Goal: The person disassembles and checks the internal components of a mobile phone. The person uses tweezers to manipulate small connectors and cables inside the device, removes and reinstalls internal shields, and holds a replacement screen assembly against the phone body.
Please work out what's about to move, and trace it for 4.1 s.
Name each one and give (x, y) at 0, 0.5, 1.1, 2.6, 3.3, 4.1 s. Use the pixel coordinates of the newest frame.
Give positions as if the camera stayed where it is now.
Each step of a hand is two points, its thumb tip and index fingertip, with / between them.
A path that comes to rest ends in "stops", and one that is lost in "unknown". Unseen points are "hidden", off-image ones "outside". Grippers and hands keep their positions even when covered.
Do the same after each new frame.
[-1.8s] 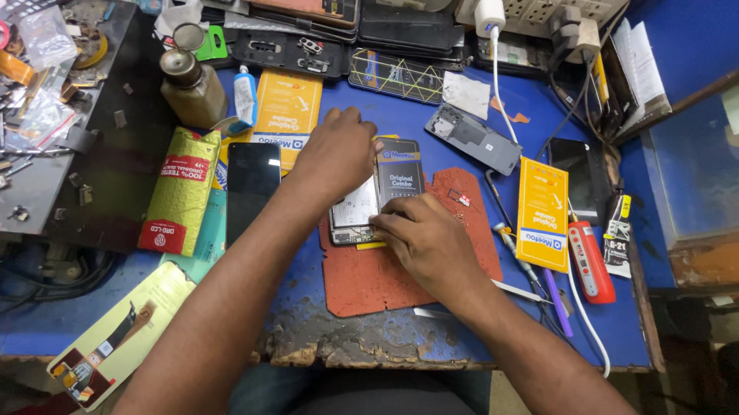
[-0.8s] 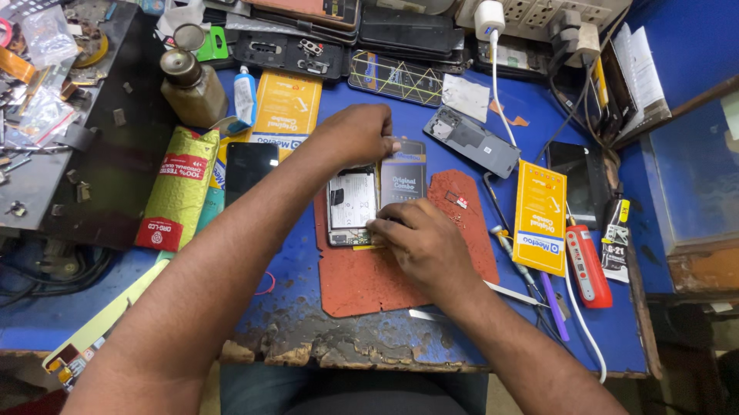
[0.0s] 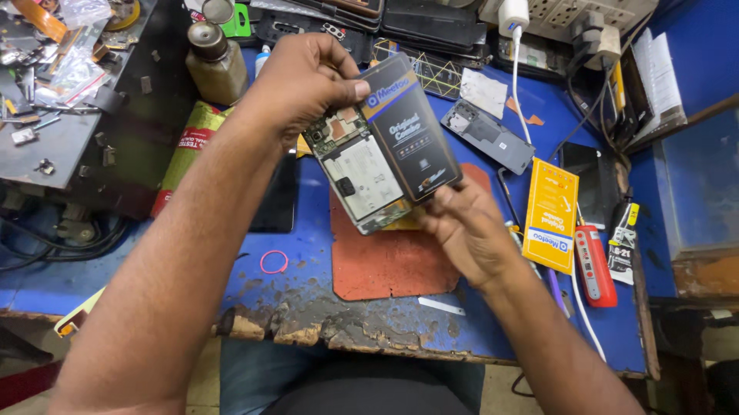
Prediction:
opened phone body with exposed battery and circuit board: (354, 168) (390, 151) (398, 149) (376, 150) (357, 148) (361, 150)
replacement screen with Meetoo protective film: (408, 129) (432, 108) (429, 115) (431, 111) (413, 120) (410, 116)
left hand: (364, 91)/(354, 78) (325, 60)/(355, 55) (387, 167)/(366, 73) (380, 149)/(403, 127) (351, 134)/(382, 121) (367, 152)/(377, 114)
right hand: (436, 183)/(426, 163) (436, 165)/(426, 142) (444, 160)/(429, 146) (423, 173)/(427, 147) (424, 186)/(428, 147) (423, 178)/(435, 143)

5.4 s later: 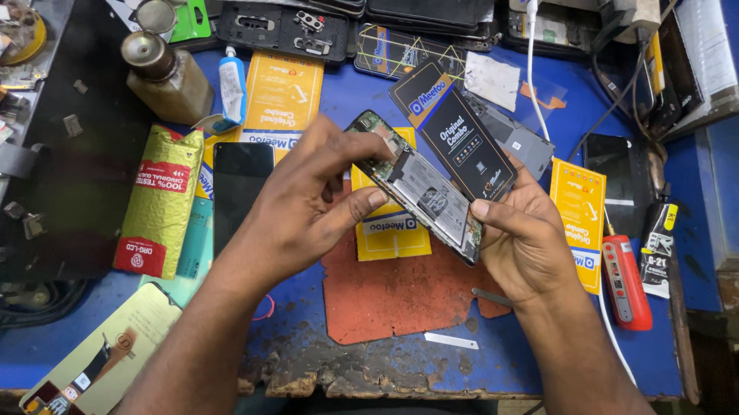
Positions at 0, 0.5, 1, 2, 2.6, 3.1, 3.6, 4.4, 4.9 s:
opened phone body with exposed battery and circuit board: (416, 188) (416, 191) (413, 188) (410, 191) (403, 174) (340, 169) (357, 188) (355, 185) (353, 183)
replacement screen with Meetoo protective film: (454, 134) (451, 133) (454, 131) (454, 132) (467, 122) (413, 149) (426, 180) (427, 170) (423, 166)
left hand: (380, 198)/(383, 150) (375, 205)/(372, 173) (390, 218)/(370, 176) (387, 218)/(367, 180) (378, 182)/(359, 110) (342, 158)/(378, 139) (359, 170)/(391, 150) (348, 172)/(392, 160) (351, 173)/(394, 155)
right hand: (476, 208)/(482, 141) (477, 206)/(483, 142) (476, 203)/(488, 146) (475, 206)/(491, 147) (470, 204)/(507, 144) (435, 226)/(443, 174) (461, 190)/(440, 190) (482, 184)/(476, 158) (425, 221)/(417, 183)

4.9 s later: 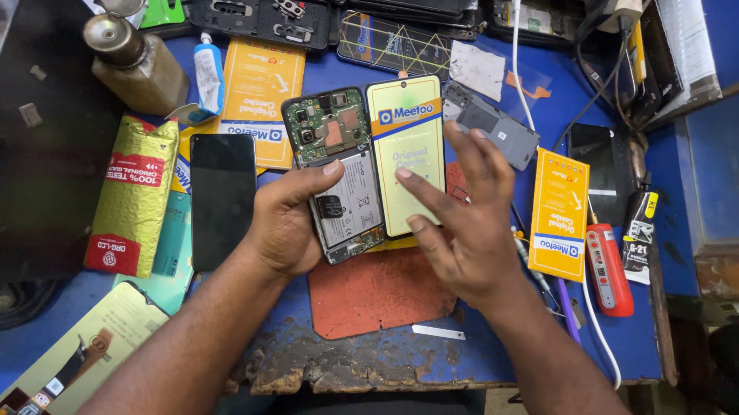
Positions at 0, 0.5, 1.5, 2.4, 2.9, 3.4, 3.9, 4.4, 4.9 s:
opened phone body with exposed battery and circuit board: (335, 175) (319, 165) (318, 165) (300, 152) (306, 156) (311, 160) stops
replacement screen with Meetoo protective film: (408, 156) (393, 141) (392, 143) (380, 126) (385, 132) (388, 137) (390, 141) (390, 138) (385, 135)
left hand: (332, 164)/(377, 145) (313, 151)/(359, 131) (313, 158)/(359, 113) (293, 142)/(338, 116) (300, 147)/(344, 121) (306, 150)/(353, 119) stops
right hand: (411, 213)/(402, 174) (432, 200)/(421, 168) (417, 215)/(414, 178) (423, 208)/(421, 176) (426, 206)/(426, 177) (430, 201)/(431, 170) (420, 202)/(427, 159) (394, 230)/(389, 179) (415, 207)/(420, 163)

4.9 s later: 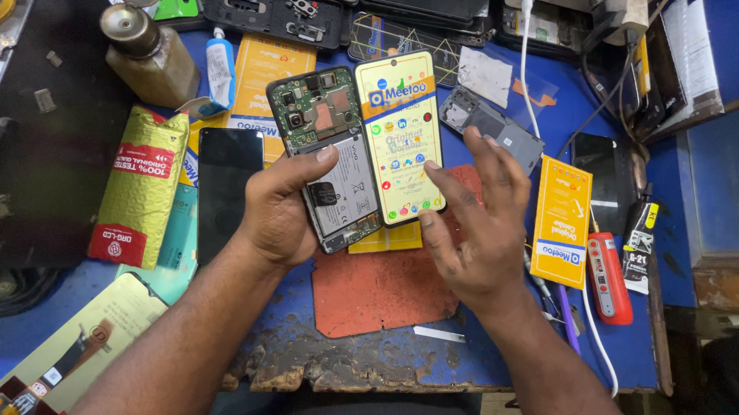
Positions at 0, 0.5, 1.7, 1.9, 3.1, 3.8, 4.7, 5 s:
replacement screen with Meetoo protective film: (400, 138) (397, 138) (389, 131) (395, 135) (410, 155) (406, 148) (400, 142) (398, 140)
right hand: (423, 210)/(430, 167) (432, 206)/(438, 165) (424, 229)/(408, 204) (433, 219)/(423, 193) (441, 218)/(426, 193) (434, 206)/(435, 174) (428, 214)/(424, 181) (434, 211)/(428, 185)

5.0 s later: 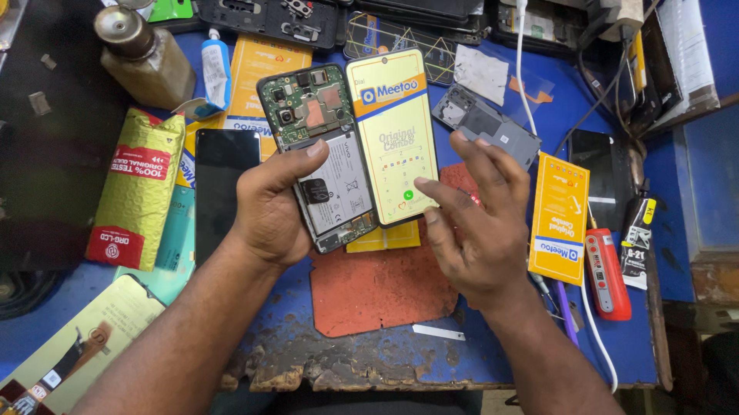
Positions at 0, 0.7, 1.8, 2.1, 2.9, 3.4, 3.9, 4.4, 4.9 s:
opened phone body with exposed battery and circuit board: (316, 158) (314, 156) (332, 168) (345, 178) (326, 162) (359, 192) (341, 175) (347, 181) (371, 208)
replacement screen with Meetoo protective film: (393, 137) (393, 134) (408, 155) (423, 171) (406, 151) (433, 190) (421, 167) (424, 175) (441, 211)
left hand: (313, 145)/(356, 124) (313, 144)/(357, 122) (331, 155)/(379, 134) (348, 172)/(390, 141) (327, 154)/(371, 128) (361, 184)/(403, 165) (344, 165)/(388, 135) (348, 172)/(391, 144) (373, 196)/(413, 193)
right hand: (430, 208)/(424, 183) (421, 211)/(446, 189) (443, 193)/(472, 178) (437, 196)/(466, 159) (434, 210)/(439, 180) (435, 196)/(469, 135) (436, 207)/(446, 175) (438, 206)/(449, 173) (421, 217)/(437, 158)

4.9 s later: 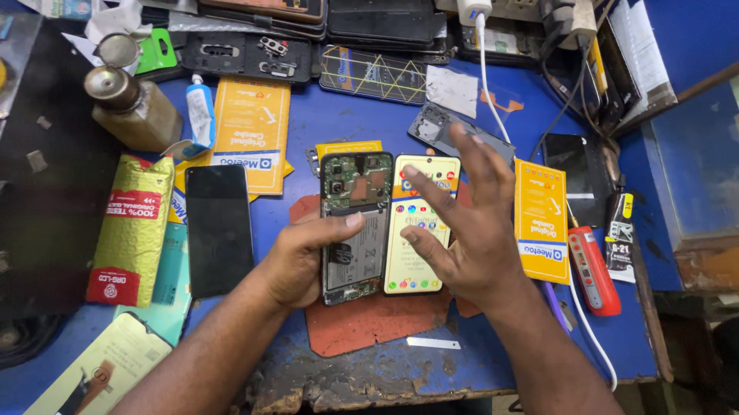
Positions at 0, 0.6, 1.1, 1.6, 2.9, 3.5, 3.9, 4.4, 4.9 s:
opened phone body with exposed battery and circuit board: (354, 227) (312, 193) (318, 198) (326, 201) (372, 228) (359, 222) (334, 207) (344, 212) (346, 214)
replacement screen with Meetoo protective film: (420, 224) (384, 176) (392, 186) (395, 189) (416, 225) (411, 217) (381, 193) (389, 207) (405, 205)
left hand: (354, 216)/(395, 209) (308, 182)/(355, 155) (313, 187)/(359, 155) (330, 197)/(367, 157) (382, 235)/(401, 203) (367, 220)/(391, 197) (340, 197)/(359, 180) (351, 203)/(364, 185) (352, 208)/(375, 179)
right hand: (402, 231)/(410, 175) (408, 242)/(397, 216) (408, 228)/(403, 192) (413, 215)/(417, 179) (395, 209)/(403, 196) (394, 209)/(397, 197) (387, 269)/(379, 257) (379, 293)/(368, 273) (378, 278)/(371, 265)

